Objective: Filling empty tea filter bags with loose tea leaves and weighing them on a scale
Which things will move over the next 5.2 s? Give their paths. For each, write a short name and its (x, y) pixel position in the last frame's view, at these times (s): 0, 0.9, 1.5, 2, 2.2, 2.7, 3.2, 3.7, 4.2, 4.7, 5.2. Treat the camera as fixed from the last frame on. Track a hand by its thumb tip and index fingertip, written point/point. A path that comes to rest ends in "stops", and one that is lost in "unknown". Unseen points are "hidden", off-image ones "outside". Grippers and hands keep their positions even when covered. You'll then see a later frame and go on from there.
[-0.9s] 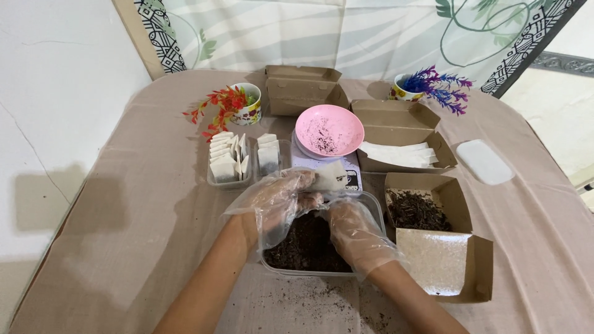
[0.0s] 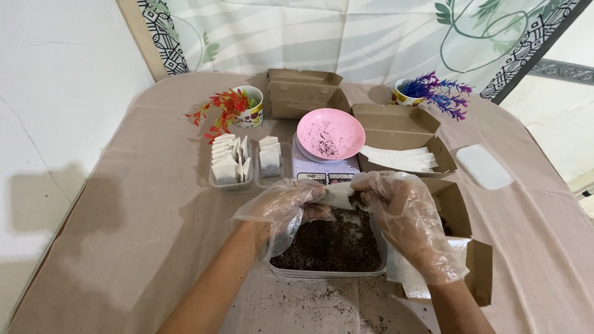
white tea filter bag: (338, 195) (340, 186) (349, 180) (341, 184) (338, 184) (331, 179) (336, 179) (332, 172) (335, 174) (342, 169) (339, 170)
left hand: (306, 196)/(328, 195) (294, 175)/(300, 178) (323, 190)/(337, 184) (334, 200)/(334, 192) (336, 200)/(334, 197) (330, 187)/(324, 184) (331, 177)/(328, 175) (331, 177)/(323, 173) (344, 181)/(329, 177) (332, 179)/(327, 174) (323, 186)/(319, 182)
right hand: (363, 193)/(353, 189) (347, 200)/(347, 198) (340, 189)/(342, 190) (341, 190)/(339, 190) (336, 187)/(333, 178) (341, 202)/(334, 203) (336, 205)/(336, 192) (339, 192)/(339, 188) (339, 183)/(336, 176) (351, 172)/(354, 177) (351, 172)/(354, 168)

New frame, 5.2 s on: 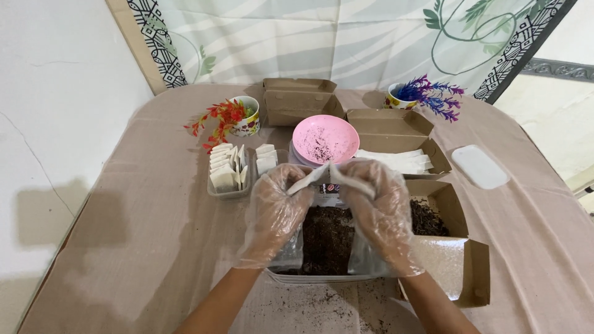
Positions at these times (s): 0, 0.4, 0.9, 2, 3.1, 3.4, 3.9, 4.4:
white tea filter bag: (329, 173) (330, 172) (328, 175) (331, 141) (301, 127) stops
left hand: (315, 190)/(311, 186) (320, 181)/(327, 169) (328, 194)/(316, 168) (323, 203)/(325, 203) (310, 184)/(309, 192) (313, 185)/(308, 194) (309, 184)/(310, 197) (311, 184)/(309, 199)
right hand: (342, 176)/(345, 171) (331, 177)/(334, 171) (334, 179)/(336, 171) (335, 141)/(332, 138) (322, 239)/(307, 213) (323, 228)/(318, 226) (338, 215)/(340, 218) (339, 227)/(331, 221)

